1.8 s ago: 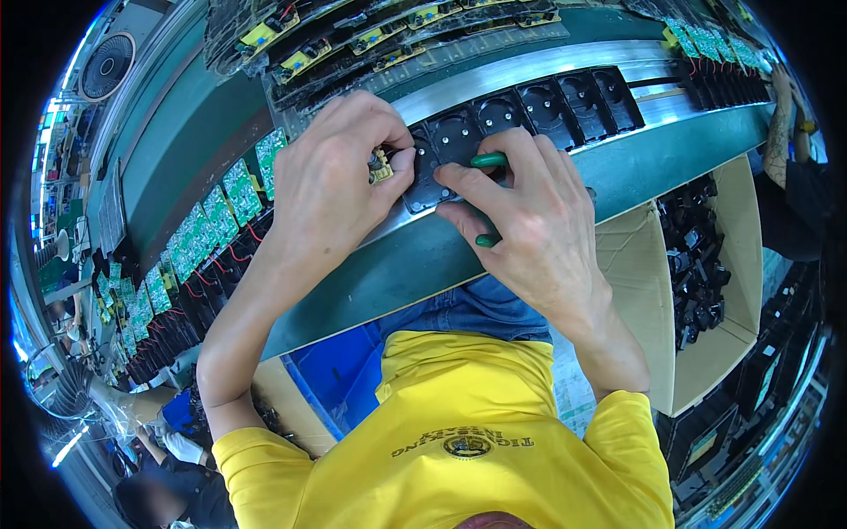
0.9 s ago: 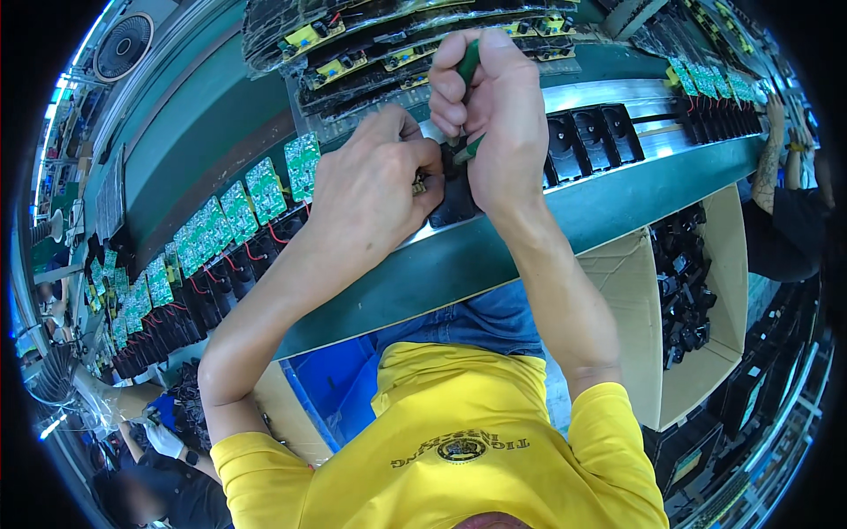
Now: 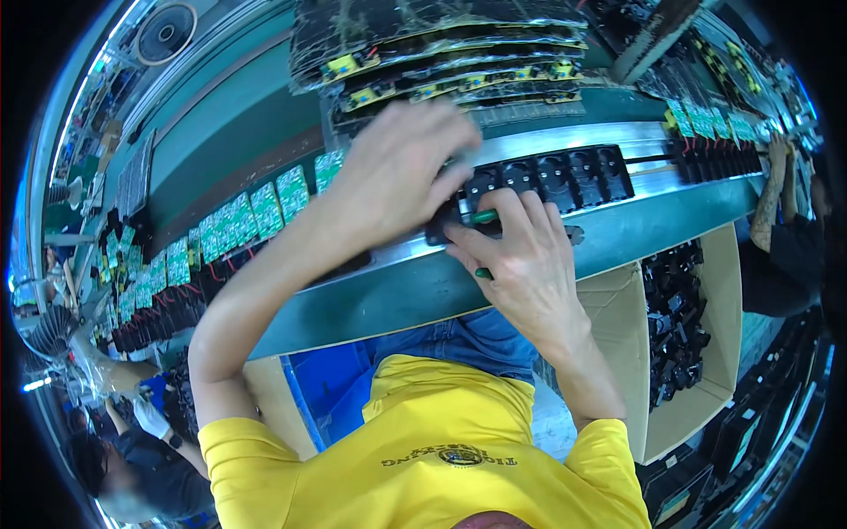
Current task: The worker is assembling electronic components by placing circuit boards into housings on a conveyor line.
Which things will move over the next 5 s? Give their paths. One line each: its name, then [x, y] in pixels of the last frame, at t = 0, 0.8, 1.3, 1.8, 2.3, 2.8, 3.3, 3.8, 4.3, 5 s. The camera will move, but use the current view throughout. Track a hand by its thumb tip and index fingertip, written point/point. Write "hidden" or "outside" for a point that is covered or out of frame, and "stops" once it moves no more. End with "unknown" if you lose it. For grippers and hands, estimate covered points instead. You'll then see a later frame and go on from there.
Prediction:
green-handled pliers: [484, 242] [647, 207] [640, 208] [616, 144] [525, 191] [585, 204] [540, 230] [532, 233] [540, 230] [515, 140]
small circuit board with wires: [409, 190] [360, 161] [360, 161] [360, 161] [360, 161] [360, 161] hidden hidden hidden hidden
small circuit board with wires: hidden hidden outside [513, 108] [429, 226] [425, 236] [429, 176] [430, 167] [441, 171] hidden
black plastic housing: [445, 221] [383, 239] stops
left hand: [444, 162]/[462, 138] outside outside [486, 48]/[475, 57] [436, 220]/[433, 184] [497, 233]/[482, 202] [453, 185]/[443, 182] [450, 181]/[440, 176] [454, 183]/[453, 175] [433, 188]/[455, 185]
right hand: [469, 243]/[464, 220] [613, 190]/[625, 177] [599, 193]/[612, 169] [515, 153]/[542, 72] [447, 224]/[442, 198] [491, 219]/[502, 200] [506, 231]/[510, 208] [501, 232]/[506, 208] [503, 229]/[508, 192] [562, 91]/[517, 98]

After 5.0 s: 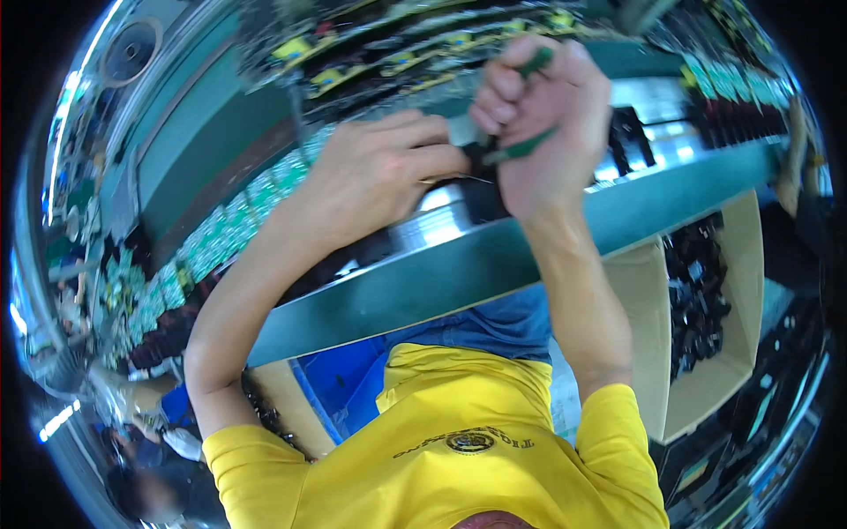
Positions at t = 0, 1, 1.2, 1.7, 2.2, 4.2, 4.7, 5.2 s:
green-handled pliers: [516, 112] [557, 219] [556, 218] [555, 217] [523, 217] hidden [596, 163] [520, 109]
small circuit board with wires: hidden [434, 166] [437, 163] [439, 161] [414, 167] [448, 161] [454, 171] [461, 153]
left hand: [427, 172]/[452, 167] [463, 162]/[465, 153] [465, 162]/[466, 156] [466, 160]/[467, 154] [473, 164]/[471, 160] [470, 157]/[463, 160] [465, 165]/[456, 166] [465, 170]/[458, 168]
right hand: [571, 49]/[514, 60] [520, 216]/[520, 195] [518, 216]/[518, 196] stops

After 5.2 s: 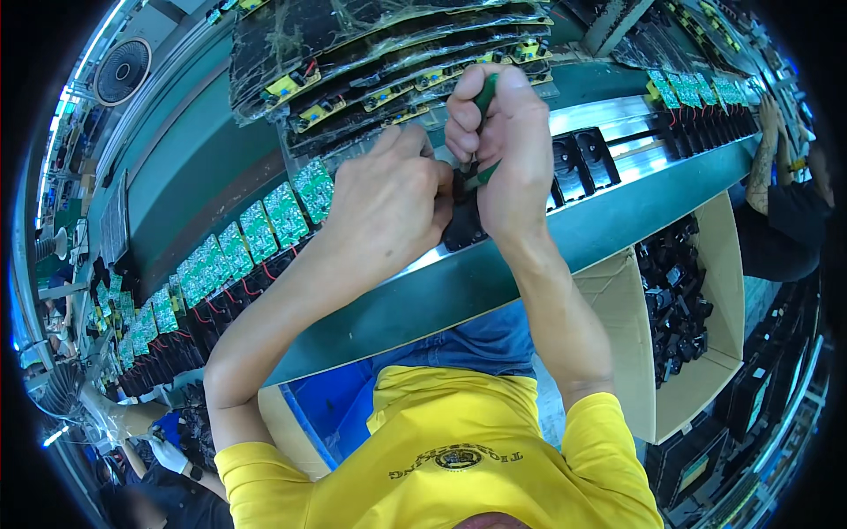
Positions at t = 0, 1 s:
green-handled pliers: [480, 139] [497, 243]
small circuit board with wires: [431, 182] [441, 148]
left hand: [436, 197]/[429, 196] [429, 162]/[443, 131]
right hand: [513, 74]/[456, 96] [481, 243]/[470, 226]

